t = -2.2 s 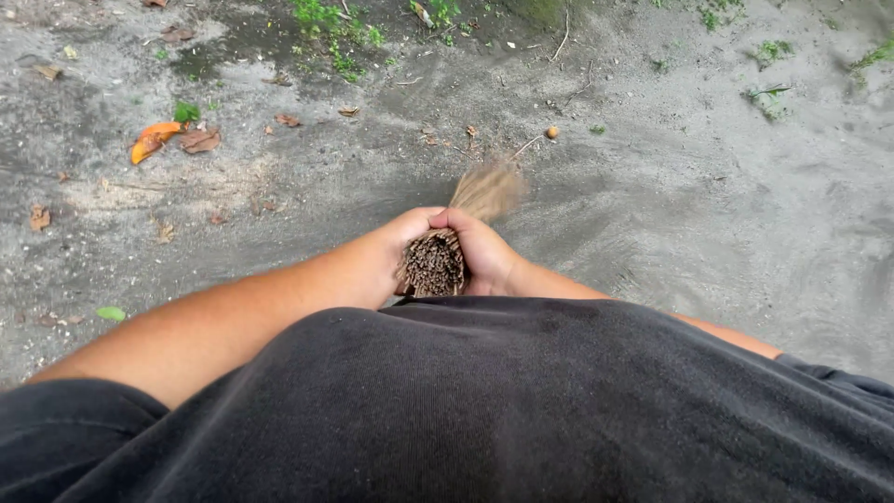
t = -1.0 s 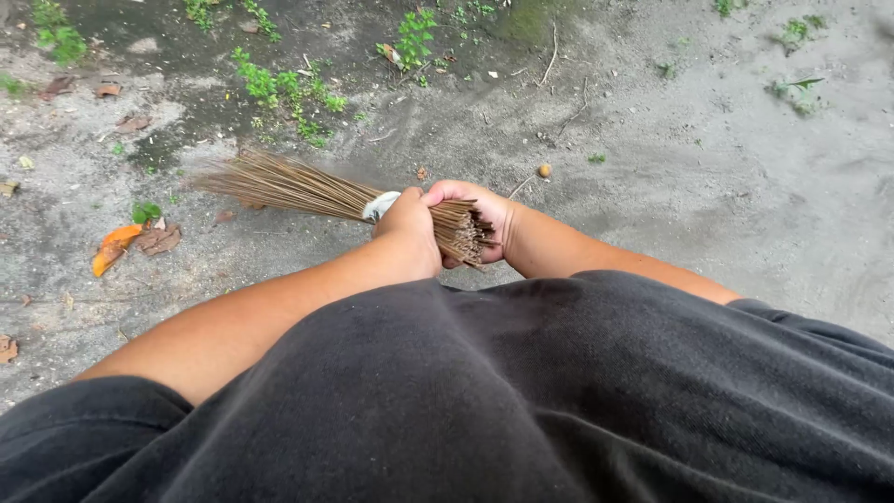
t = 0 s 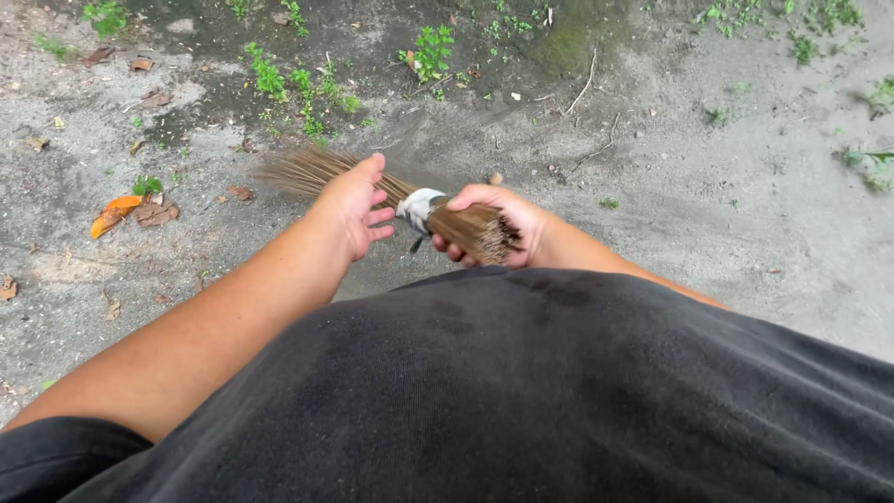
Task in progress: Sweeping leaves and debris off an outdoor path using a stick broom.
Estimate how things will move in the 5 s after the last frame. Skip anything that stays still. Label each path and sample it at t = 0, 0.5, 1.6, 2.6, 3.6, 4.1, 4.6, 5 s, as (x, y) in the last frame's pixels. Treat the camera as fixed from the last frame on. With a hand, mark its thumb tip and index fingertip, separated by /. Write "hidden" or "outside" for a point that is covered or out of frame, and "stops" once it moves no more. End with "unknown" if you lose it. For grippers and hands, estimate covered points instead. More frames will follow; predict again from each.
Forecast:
stick broom with white binding: (405, 204) (483, 137) (348, 34) outside outside outside outside outside
left hand: (382, 158)/(381, 177) (313, 168)/(328, 183) (215, 27)/(243, 57) outside outside/(52, 12) outside outside outside
right hand: (451, 206)/(432, 229) (476, 125)/(469, 132) (321, 31)/(328, 53) outside/(226, 4) outside outside outside outside

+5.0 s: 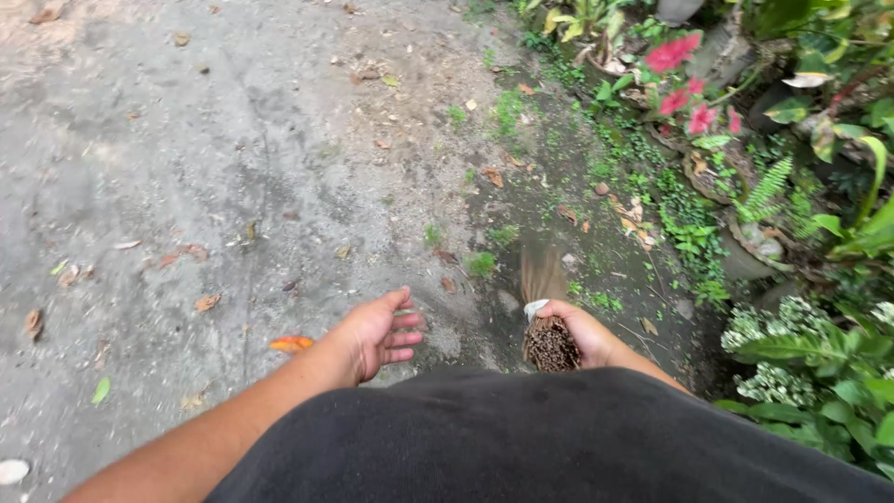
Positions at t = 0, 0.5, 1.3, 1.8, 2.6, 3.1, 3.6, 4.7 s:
stick broom with white binding: (542, 307) (441, 217) (438, 211) (451, 337) (535, 353) (477, 304) (527, 409) (326, 312)
left hand: (404, 289)/(415, 305) (381, 253)/(393, 266) (410, 261)/(411, 271) (401, 349)/(433, 323) (490, 393)/(471, 385) (505, 404)/(485, 409) (490, 423)/(482, 398) (278, 353)/(290, 361)
right hand: (538, 308)/(527, 315) (456, 208)/(445, 226) (459, 222)/(449, 236) (461, 295)/(477, 319) (523, 332)/(538, 362) (465, 277)/(467, 286) (527, 384)/(534, 399) (317, 284)/(336, 311)

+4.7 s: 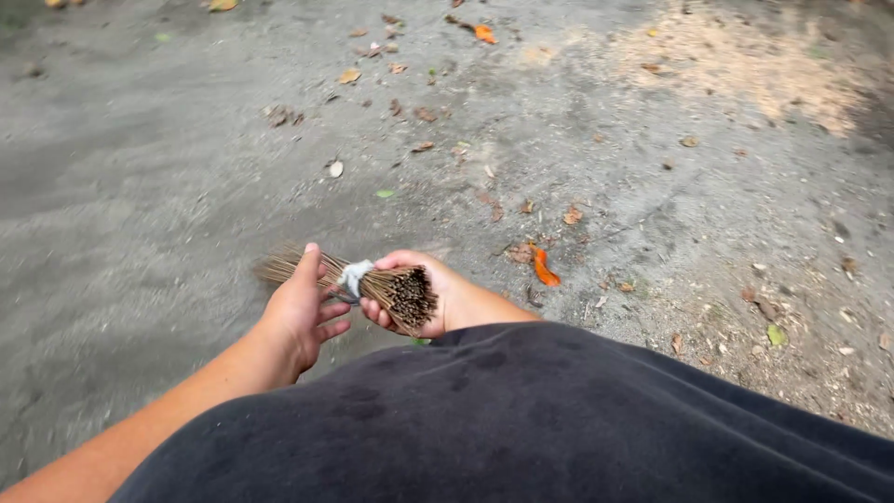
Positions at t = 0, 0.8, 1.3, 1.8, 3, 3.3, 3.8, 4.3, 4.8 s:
stick broom with white binding: (356, 279) (326, 136) (373, 183) (319, 114) (328, 72) (275, 23) (303, 21) outside outside
left hand: (313, 248)/(327, 269) (286, 105)/(301, 139) (194, 109)/(209, 147) (286, 83)/(297, 116) outside/(211, 12) outside/(213, 7) outside outside outside
right hand: (380, 265)/(363, 289) (336, 139)/(332, 157) (368, 181)/(368, 195) (329, 120)/(325, 135) (328, 61)/(329, 76) (264, 20)/(268, 32) (314, 10)/(309, 27) outside outside

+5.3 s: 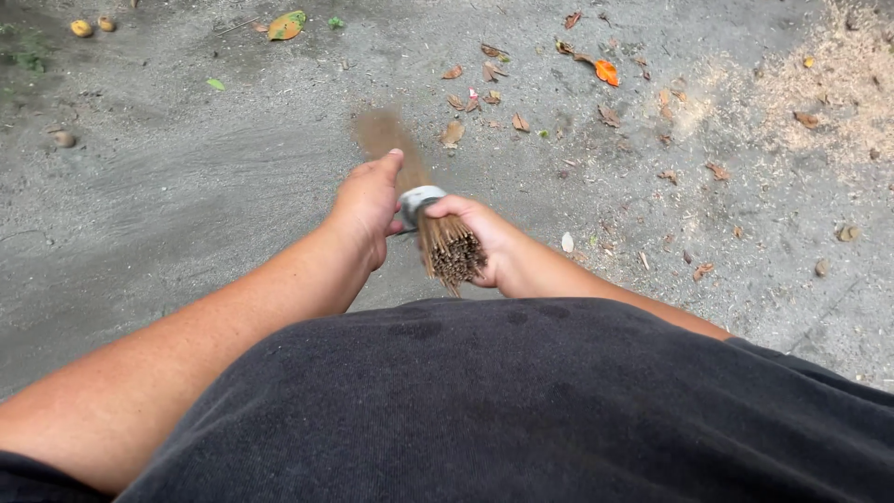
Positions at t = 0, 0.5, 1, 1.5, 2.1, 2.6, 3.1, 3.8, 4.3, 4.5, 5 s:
stick broom with white binding: (420, 204) (542, 122) (525, 26) (511, 29) outside outside outside outside outside outside outside
left hand: (396, 155)/(397, 166) (483, 54)/(475, 74) (520, 1)/(511, 26) outside outside outside outside outside outside outside outside
right hand: (434, 210)/(421, 218) (560, 115)/(546, 127) (540, 33)/(525, 46) (518, 22)/(507, 40) outside outside outside outside outside outside outside

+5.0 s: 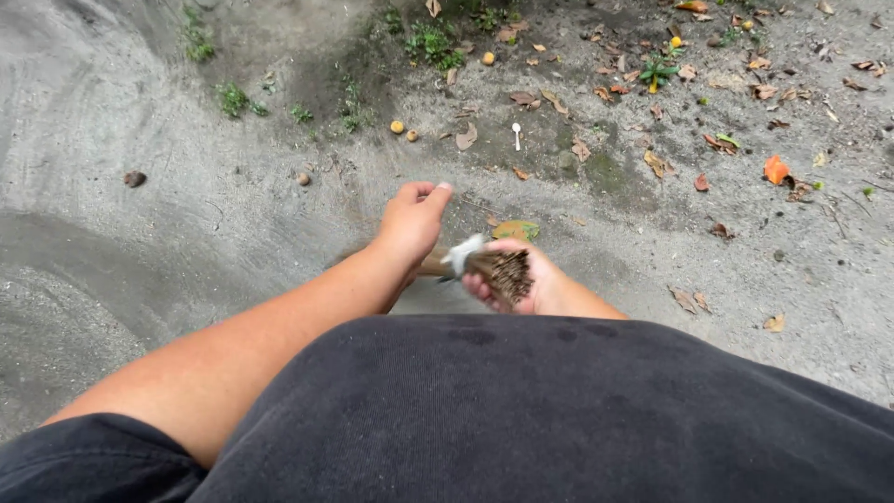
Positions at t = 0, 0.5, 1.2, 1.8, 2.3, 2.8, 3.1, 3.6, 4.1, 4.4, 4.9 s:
stick broom with white binding: (461, 258) (537, 163) (532, 148) (335, 104) (365, 69) (357, 57) (540, 49) (507, 0) outside outside outside
green and orange leaf: (514, 231) (584, 161) (620, 180) (620, 180) (620, 180) (620, 180) (620, 180) (620, 180) hidden hidden hidden
white plastic spoon: (517, 136) (517, 136) (517, 136) (517, 136) (517, 136) (517, 136) (502, 11) (705, 145) stops
left hand: (451, 188)/(442, 193) (400, 150)/(391, 158) (447, 101)/(432, 112) (340, 61)/(334, 76) (251, 16)/(255, 37) outside/(359, 16) outside outside outside outside outside
right hand: (491, 250)/(470, 269) (508, 181)/(534, 176) (538, 145)/(528, 156) (347, 101)/(340, 118) (350, 73)/(355, 85) (374, 50)/(361, 66) (542, 44)/(536, 58) outside/(509, 15) outside outside outside

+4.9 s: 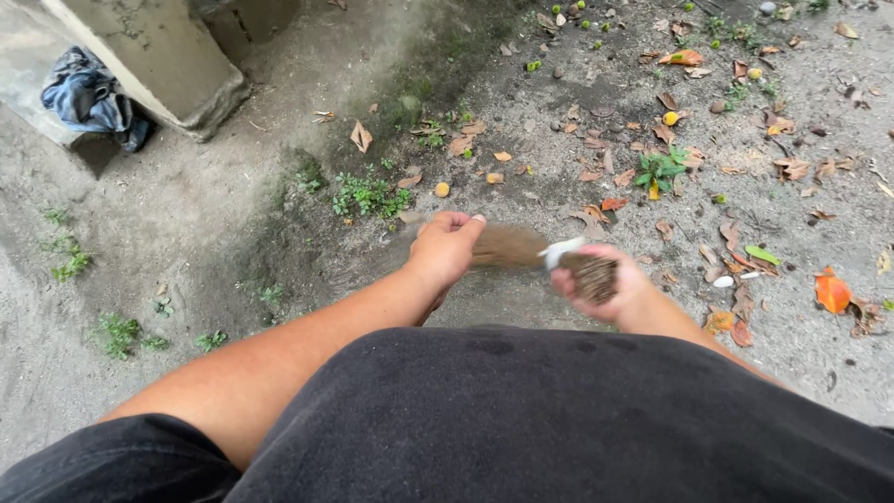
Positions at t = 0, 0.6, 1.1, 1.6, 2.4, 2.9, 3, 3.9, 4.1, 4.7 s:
stick broom with white binding: (556, 254) (472, 164) (456, 141) (394, 138) (294, 101) (412, 102) (402, 93) (481, 45) (460, 45) outside
left hand: (481, 217)/(469, 223) (458, 150)/(458, 162) (371, 124)/(367, 143) (378, 126)/(381, 146) (309, 110)/(322, 133) (305, 104)/(308, 129) (318, 110)/(322, 133) (431, 44)/(426, 74) (441, 32)/(436, 62) outside/(448, 7)
right hand: (579, 253)/(561, 263) (484, 160)/(470, 173) (460, 137)/(453, 151) (413, 127)/(396, 150) (317, 98)/(310, 120) (391, 92)/(391, 104) (391, 89)/(390, 98) (470, 51)/(469, 60) (472, 40)/(461, 62) outside

